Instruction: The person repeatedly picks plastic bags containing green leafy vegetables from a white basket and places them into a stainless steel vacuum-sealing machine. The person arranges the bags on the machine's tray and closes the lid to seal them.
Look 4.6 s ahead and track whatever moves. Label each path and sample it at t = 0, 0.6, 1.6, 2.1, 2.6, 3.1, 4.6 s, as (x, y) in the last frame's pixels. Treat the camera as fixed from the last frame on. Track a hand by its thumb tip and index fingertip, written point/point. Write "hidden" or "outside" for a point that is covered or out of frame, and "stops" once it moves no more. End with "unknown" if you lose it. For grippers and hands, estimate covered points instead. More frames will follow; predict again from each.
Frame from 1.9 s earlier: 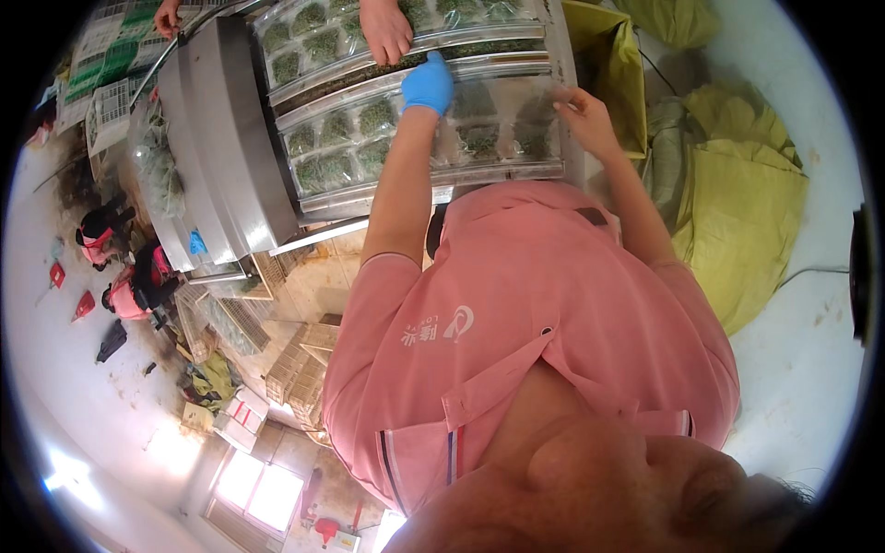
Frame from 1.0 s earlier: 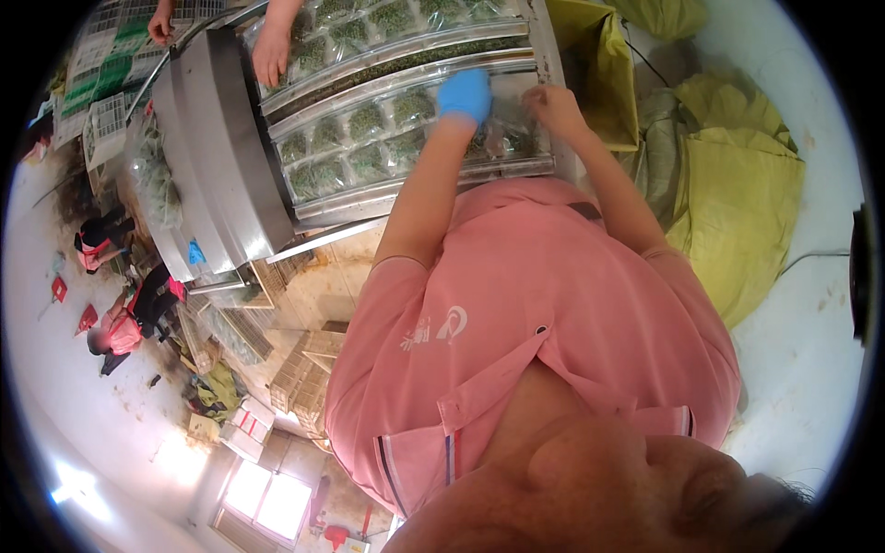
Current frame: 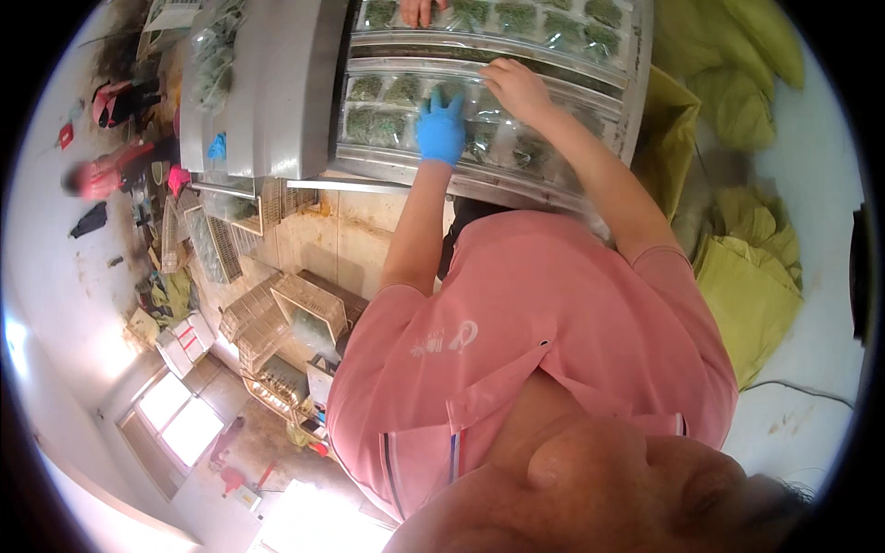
stainless steel vacuum sealer lid: (252, 90) (252, 90) (256, 67) (312, 119) (463, 75) (440, 78) (321, 68)
bunch of vacuum-sealed bags of greens: hidden hidden hidden hidden (241, 125) (241, 125) (206, 130)
left hand: (457, 117)/(460, 96) (294, 170)/(281, 154) (217, 194)/(217, 188) (288, 222)/(280, 221) (488, 228)/(488, 225) (448, 234)/(454, 219) (223, 127)/(200, 136)
right hand: (486, 82)/(485, 74) (472, 91)/(473, 75) (388, 386)/(383, 383) (321, 298)/(301, 286) (500, 231)/(508, 221) (472, 232)/(476, 213) (257, 128)/(277, 107)

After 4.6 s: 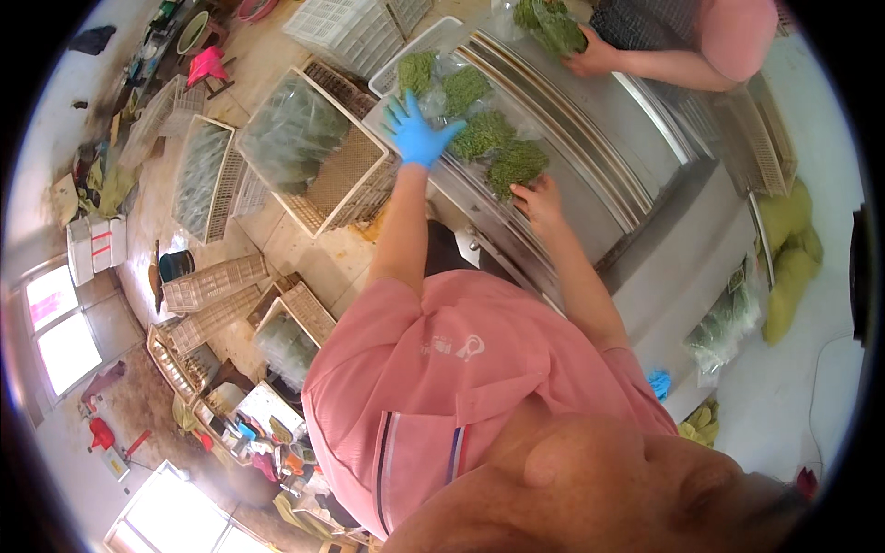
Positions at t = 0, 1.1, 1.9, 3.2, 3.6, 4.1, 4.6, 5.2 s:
bunch of unsealed bags of greens: hidden hidden (311, 150) (283, 85) (489, 58) (569, 119) (556, 91) (556, 91)
clear plastic bag of greens: hidden hidden hidden hidden hidden (596, 161) (604, 165) (589, 219)
left hand: (464, 125)/(406, 89) (329, 217)/(334, 224) (303, 166)/(290, 157) (234, 120)/(230, 109) (448, 47)/(448, 40) (553, 63)/(555, 25) (578, 169)/(582, 145) (560, 204)/(562, 208)
right hand: (514, 184)/(534, 173) (340, 153)/(345, 149) (322, 132)/(300, 122) (297, 75)/(284, 70) (548, 91)/(536, 77) (618, 141)/(640, 121) (637, 175)/(635, 172) (610, 259)/(596, 250)

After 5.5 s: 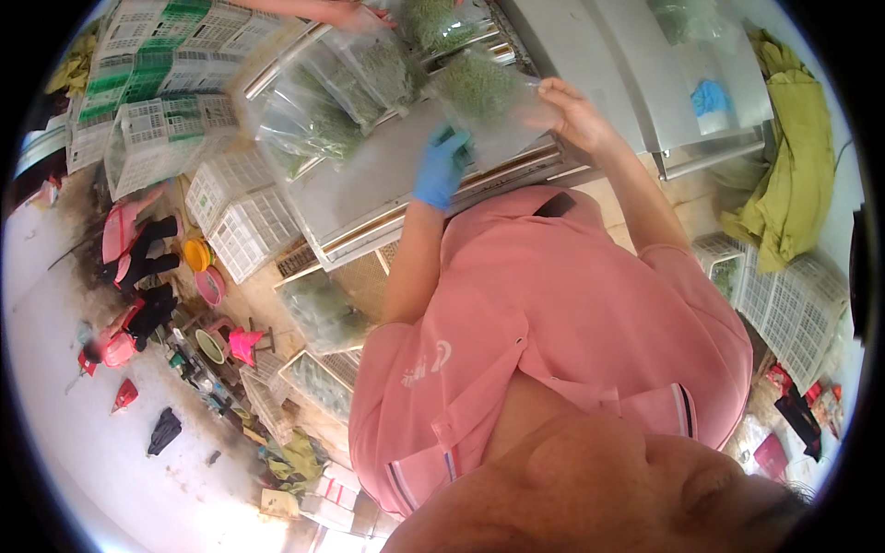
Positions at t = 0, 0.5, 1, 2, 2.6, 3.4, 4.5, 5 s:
clear plastic bag of greens: (478, 91) (487, 108) stops
clear plastic bag of greens: hidden hidden hidden (286, 141) (302, 182) (328, 196) (304, 203) (304, 207)
left hand: (461, 133)/(461, 123) (467, 150)/(461, 128) (475, 167)/(460, 131) (357, 133)/(338, 131) (336, 185)/(337, 176) (357, 184)/(344, 171) (372, 192)/(370, 183) (367, 207)/(367, 194)
right hand: (541, 94)/(530, 91) (544, 149)/(555, 143) (550, 148)/(551, 153) (473, 146)/(489, 150) (364, 123)/(374, 133) (412, 160)/(419, 153) (456, 190)/(442, 181) (448, 206)/(439, 199)

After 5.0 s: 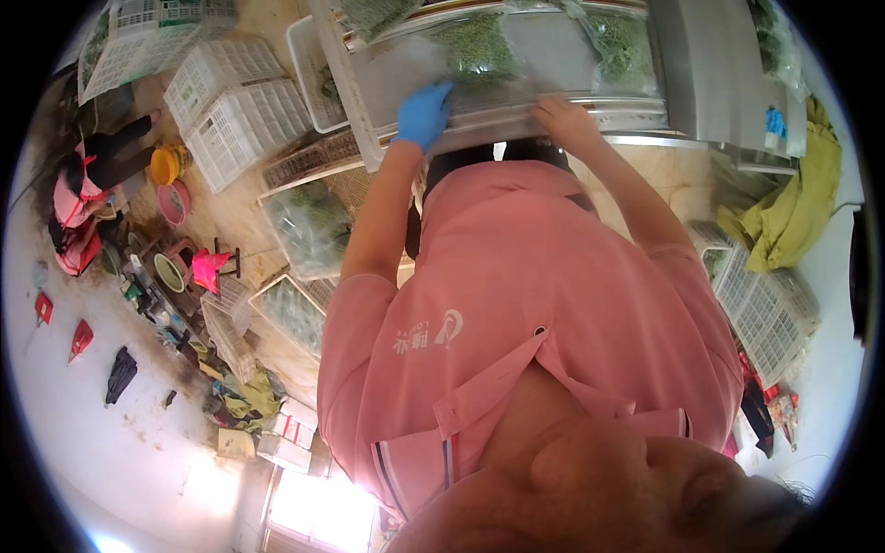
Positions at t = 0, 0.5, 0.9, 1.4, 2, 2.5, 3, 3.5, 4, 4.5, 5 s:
clear plastic bag of greens: (376, 14) outside (384, 3) (391, 48) (361, 29) (368, 64) (374, 72) (403, 61) stops
left hand: (444, 102)/(447, 86) (334, 4)/(329, 5) (353, 25)/(354, 20) (365, 84)/(362, 74) (322, 45)/(319, 41) (346, 87)/(344, 77) (349, 107)/(348, 95) (390, 92)/(374, 78) (386, 90)/(370, 73) (395, 103)/(378, 80) (398, 100)/(377, 78)
right hand: (548, 124)/(540, 114) (493, 104)/(497, 97) (449, 28)/(447, 20) (422, 24)/(409, 15) (385, 2)/outside (416, 34)/(409, 39) (406, 55)/(407, 60) (456, 88)/(465, 79) (458, 98)/(462, 81) (461, 93)/(472, 86) (446, 108)/(460, 78)

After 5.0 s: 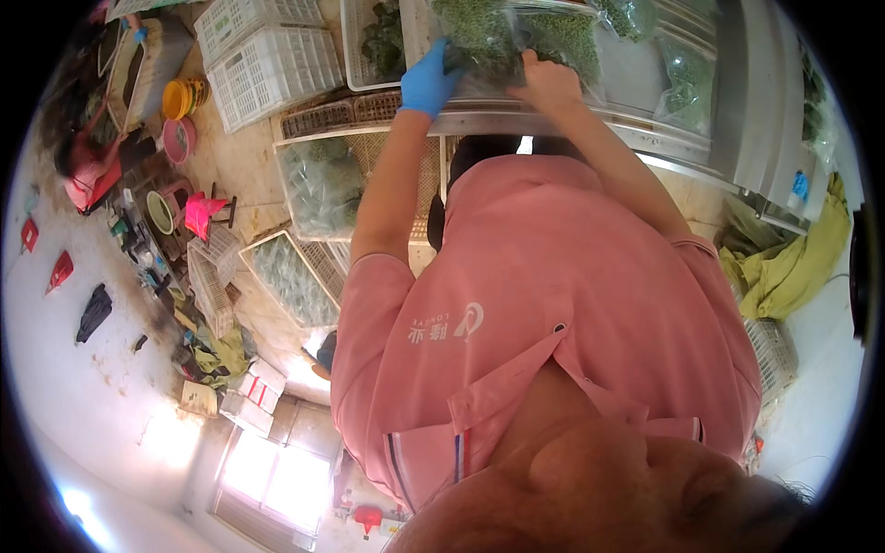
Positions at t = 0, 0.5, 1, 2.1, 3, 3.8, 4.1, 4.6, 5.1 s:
clear plastic bag of greens: (478, 39) (482, 44) (484, 41) (493, 37) (528, 28) stops
clear plastic bag of greens: (626, 17) (626, 17) (626, 17) (626, 17) (659, 8) (790, 84) (705, 92) (674, 81) (660, 73)
left hand: (464, 71)/(447, 43) (466, 86)/(447, 43) (450, 71)/(444, 39) (476, 44)/(447, 11) outside (677, 58)/(674, 46) (620, 54)/(607, 47) (589, 23)/(572, 12) (536, 8)/outside
right hand: (513, 90)/(533, 66) (531, 89)/(537, 72) (535, 80)/(537, 77) (598, 76)/(596, 74) (647, 2)/outside (737, 41)/(729, 23) (690, 67)/(685, 64) (647, 54)/(656, 40) (638, 50)/(648, 28)

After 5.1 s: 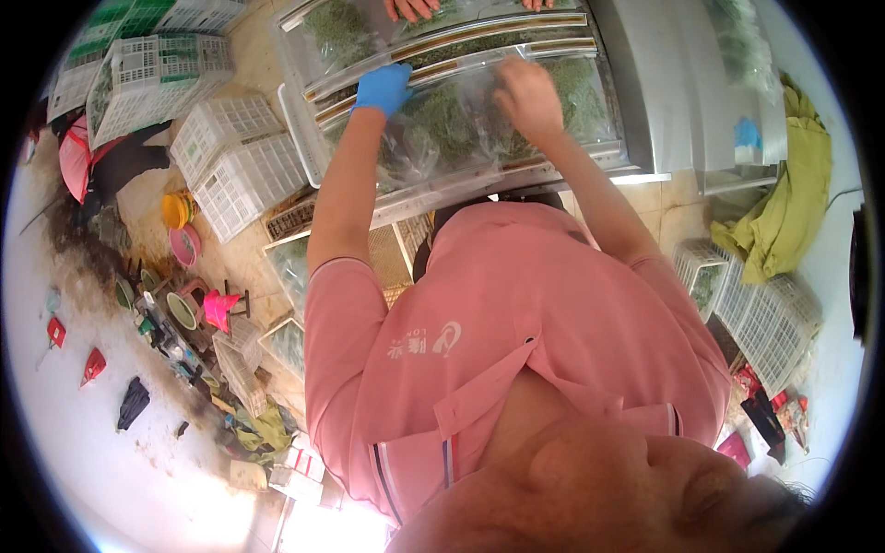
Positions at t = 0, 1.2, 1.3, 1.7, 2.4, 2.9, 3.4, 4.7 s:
left hand: (409, 88)/(403, 77) (401, 68)/(396, 65) (401, 70)/(395, 67) (400, 69)/(395, 66) (407, 82)/(397, 80) (451, 63)/(437, 63) (440, 65)/(425, 62) (484, 67)/(484, 58)
right hand: (501, 89)/(503, 61) (477, 97)/(483, 62) (474, 96)/(479, 61) (471, 95)/(474, 59) (492, 107)/(499, 71) (535, 48)/(542, 46) (523, 59)/(527, 49) unknown

